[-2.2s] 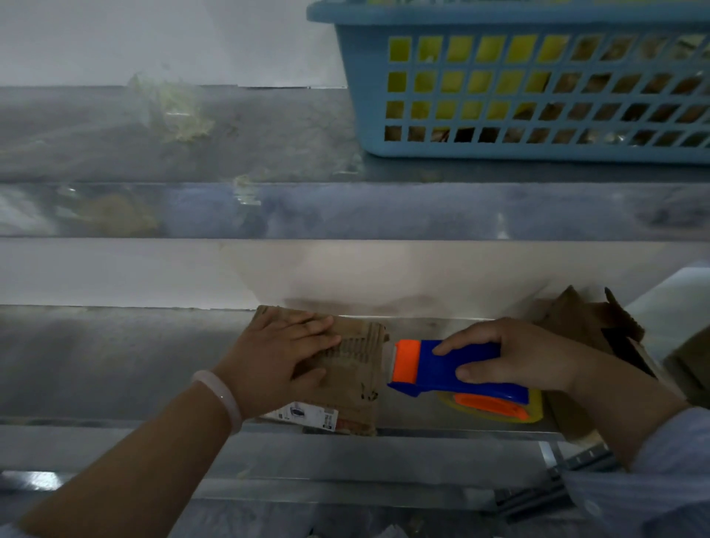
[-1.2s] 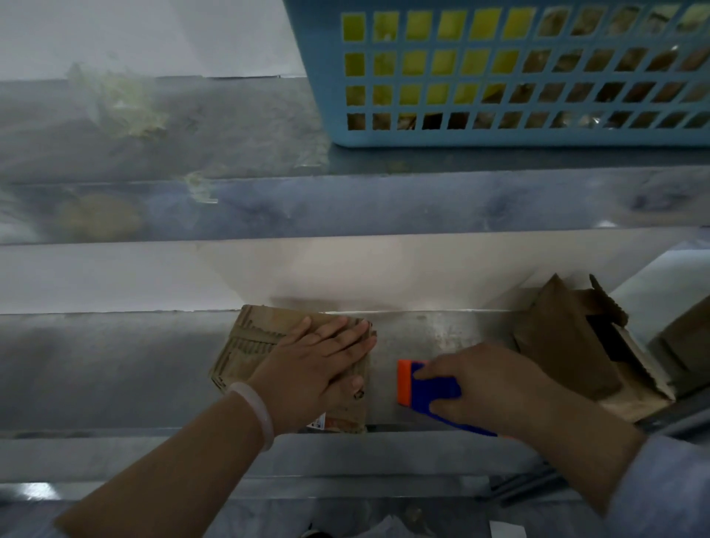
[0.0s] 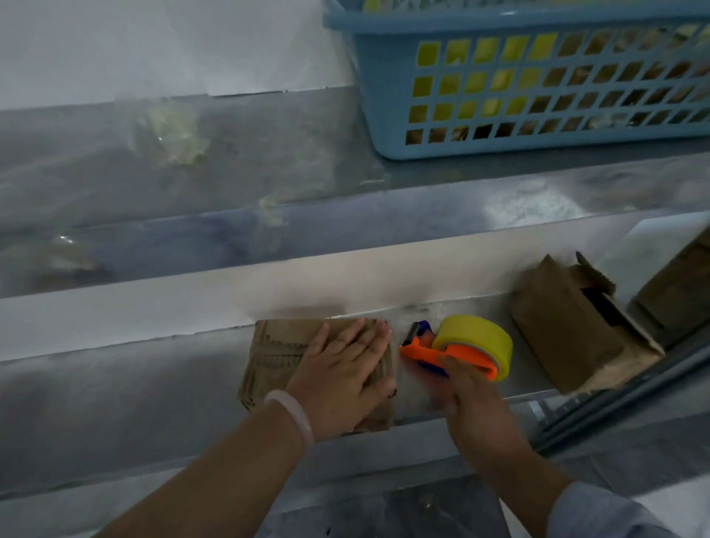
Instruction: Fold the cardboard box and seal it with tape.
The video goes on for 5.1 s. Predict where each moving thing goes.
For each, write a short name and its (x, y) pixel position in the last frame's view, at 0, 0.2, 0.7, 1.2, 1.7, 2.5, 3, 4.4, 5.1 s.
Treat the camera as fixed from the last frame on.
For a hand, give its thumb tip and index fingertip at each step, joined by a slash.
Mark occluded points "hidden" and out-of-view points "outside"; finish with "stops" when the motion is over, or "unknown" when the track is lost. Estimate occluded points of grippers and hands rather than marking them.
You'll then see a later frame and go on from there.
small closed cardboard box: (318, 374) (319, 374) (309, 380) (309, 378) (312, 375) (320, 374) (296, 373) (306, 363) (306, 363)
left hand: (391, 375)/(389, 321) (387, 368)/(387, 319) (301, 387)/(312, 334) (283, 394)/(286, 351) (277, 336)/(265, 318) (263, 345)/(261, 319) (283, 420)/(260, 357) (452, 358)/(459, 359) (398, 356)/(410, 343)
right hand: (444, 387)/(427, 350) (394, 360)/(398, 327) (363, 357)/(370, 319) (326, 392)/(335, 350) (334, 337)/(362, 302) (364, 335)/(378, 307) (319, 364)/(343, 338) (520, 335)/(501, 324) (504, 323)/(469, 305)

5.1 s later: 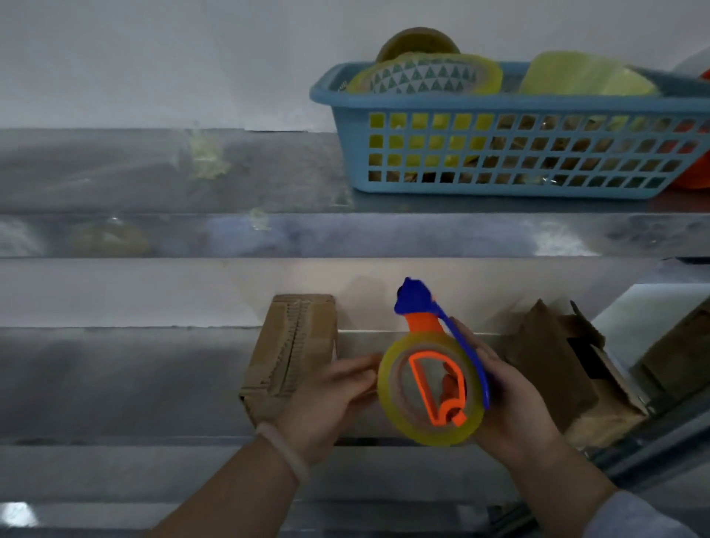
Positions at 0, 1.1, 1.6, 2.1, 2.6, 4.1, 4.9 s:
blue and orange tape dispenser with yellow tape roll: (435, 372) (392, 406) (399, 403) (387, 402) (390, 399) (424, 367) (422, 373)
left hand: (372, 368)/(387, 359) (254, 368)/(259, 384) (233, 388)/(240, 392) (245, 385)/(263, 385) (299, 397)/(299, 374) (297, 394)/(299, 382) (272, 403)/(288, 373)
right hand: (472, 350)/(444, 331) (407, 412)/(385, 366) (406, 397)/(388, 364) (393, 396)/(375, 368) (394, 394)/(376, 366) (418, 355)/(410, 330) (406, 430)/(411, 401)

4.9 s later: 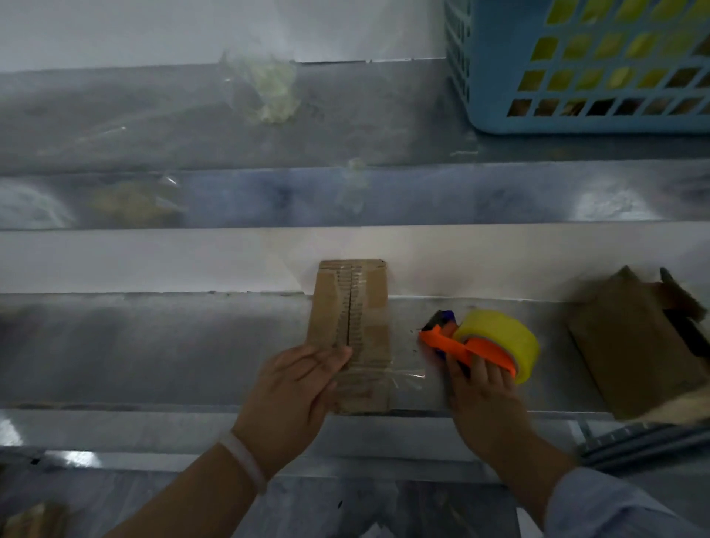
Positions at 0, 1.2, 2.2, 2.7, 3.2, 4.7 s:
left hand: (334, 379)/(347, 348) (308, 358)/(311, 339) (311, 371)/(317, 344) (346, 348)/(335, 318) (311, 345)/(297, 314) (295, 348)/(312, 326)
right hand: (466, 403)/(468, 373) (382, 358)/(360, 342) (380, 361)/(361, 345) (347, 350)/(377, 304) (360, 347)/(383, 301) (395, 343)/(367, 334)

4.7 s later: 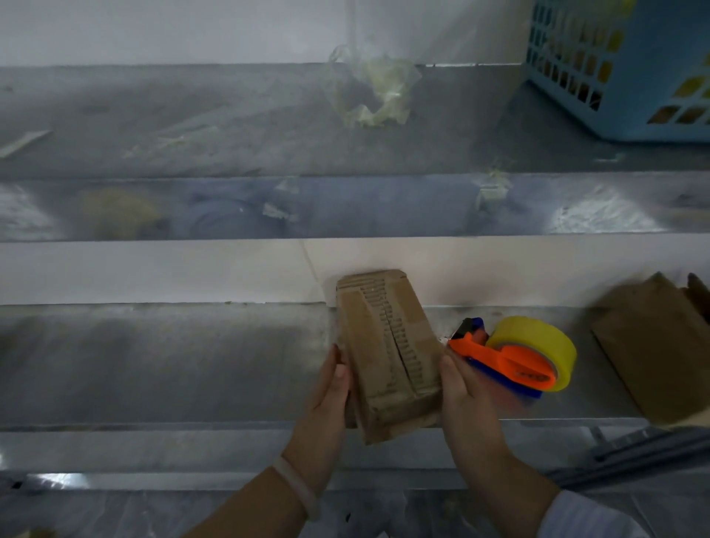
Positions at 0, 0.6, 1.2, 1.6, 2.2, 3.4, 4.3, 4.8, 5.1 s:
small closed cardboard box: (390, 355) (371, 357) (369, 357) (377, 357) (408, 349) (424, 344) stops
blue and orange tape dispenser with yellow tape roll: (515, 356) (515, 356) (515, 356) (515, 356) (515, 356) (537, 352) (593, 369) (585, 387) (565, 393)
left hand: (343, 361)/(355, 336) (298, 318)/(313, 306) (307, 333)/(305, 312) (335, 354)/(312, 338) (394, 385)/(366, 365) (540, 347)/(544, 349) (526, 315)/(527, 323) (482, 357)/(511, 352) (468, 361)/(478, 350)
right hand: (443, 352)/(415, 344) (428, 337)/(440, 310) (431, 314)/(420, 301) (407, 343)/(440, 311) (436, 351)/(431, 311) (599, 344)/(579, 334) (615, 379)/(592, 328) (612, 402)/(595, 346) (590, 410)/(574, 355)

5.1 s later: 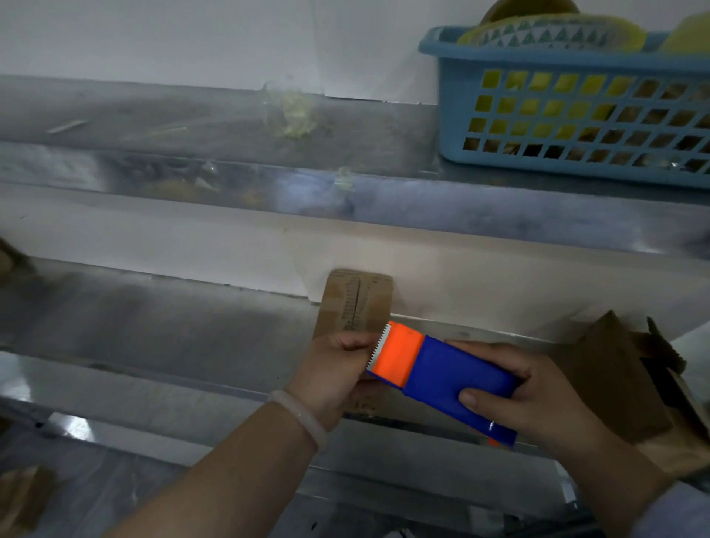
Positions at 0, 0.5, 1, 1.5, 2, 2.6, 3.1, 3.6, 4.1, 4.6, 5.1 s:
small closed cardboard box: (353, 322) (353, 322) (353, 322) (353, 322) (353, 322) (353, 322) (353, 322) (353, 322) (352, 335) stops
blue and orange tape dispenser with yellow tape roll: (446, 380) (437, 383) (435, 373) (424, 373) (449, 364) (446, 367) (442, 371) (445, 371) (445, 369) (490, 376) (482, 410)
left hand: (387, 350)/(399, 343) (370, 352)/(371, 318) (368, 347)/(371, 312) (339, 348)/(339, 335) (292, 349)/(285, 341) (295, 345)/(296, 339) (308, 355)/(315, 349) (294, 342)/(292, 323) (358, 361)/(362, 342) (360, 364)/(365, 350) (360, 366)/(363, 350)
right hand: (461, 397)/(450, 344) (454, 401)/(442, 346) (450, 390)/(441, 337) (442, 383)/(423, 336) (461, 366)/(442, 325) (454, 371)/(439, 331) (452, 375)/(438, 337) (455, 366)/(435, 330) (456, 364)/(434, 329) (496, 368)/(470, 343) (456, 400)/(436, 373)

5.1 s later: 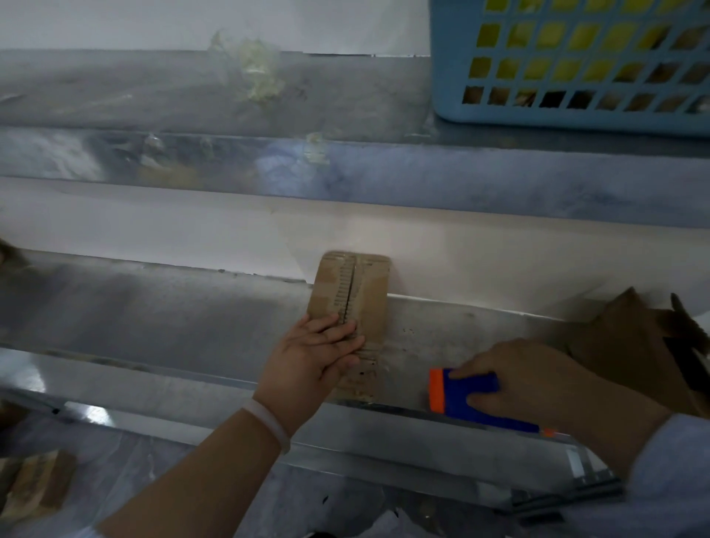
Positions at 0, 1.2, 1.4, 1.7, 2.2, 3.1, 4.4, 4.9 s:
small closed cardboard box: (347, 326) (342, 318) (341, 318) (343, 320) (336, 319) (335, 318) (298, 334) (307, 334)
blue and orange tape dispenser with yellow tape roll: (488, 400) (471, 359) (463, 359) stops
left hand: (356, 356)/(360, 339) (355, 353)/(363, 339) (352, 352)/(363, 339) (352, 352)/(364, 339) (347, 359)/(355, 340) (328, 325)/(332, 301) (305, 339)/(314, 299) (301, 322)/(309, 298)
right hand: (460, 390)/(438, 361) (441, 409)/(438, 366) (416, 341)/(424, 325) (390, 338)/(393, 322) (356, 360)/(358, 331) (357, 331)/(367, 309) (338, 304)/(349, 277) (323, 323)/(336, 288)

